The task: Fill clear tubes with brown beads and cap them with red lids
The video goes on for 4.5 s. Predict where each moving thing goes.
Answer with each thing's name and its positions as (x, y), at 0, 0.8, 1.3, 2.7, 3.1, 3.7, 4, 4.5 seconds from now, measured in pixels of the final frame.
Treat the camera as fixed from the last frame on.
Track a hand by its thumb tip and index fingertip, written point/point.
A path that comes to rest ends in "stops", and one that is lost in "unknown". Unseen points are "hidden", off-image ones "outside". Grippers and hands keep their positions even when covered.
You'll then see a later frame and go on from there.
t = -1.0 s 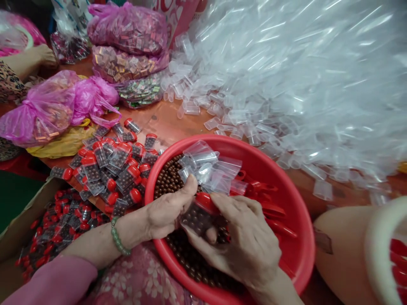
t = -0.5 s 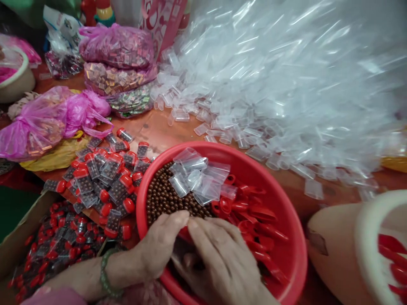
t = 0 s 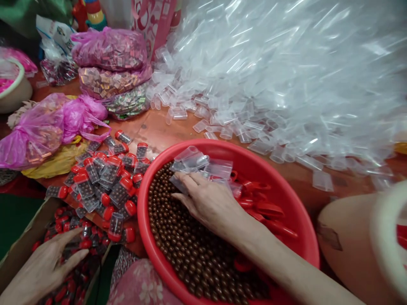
clear plastic tube: (181, 182) (198, 213) (195, 223) (194, 210) (188, 215) (194, 220) (192, 220) (198, 228)
left hand: (83, 247)/(83, 231) (186, 212)/(183, 221) (174, 215)/(182, 218) (198, 219)/(204, 214) (191, 221)/(199, 218) (197, 232)/(201, 225) (201, 234)/(203, 225) (209, 243)/(206, 229)
right hand: (177, 192)/(174, 179) (198, 230)/(194, 203) (208, 227)/(199, 229) (198, 228)/(187, 220) (202, 230)/(190, 236) (208, 222)/(191, 214) (211, 226)/(190, 214) (203, 240)/(193, 244)

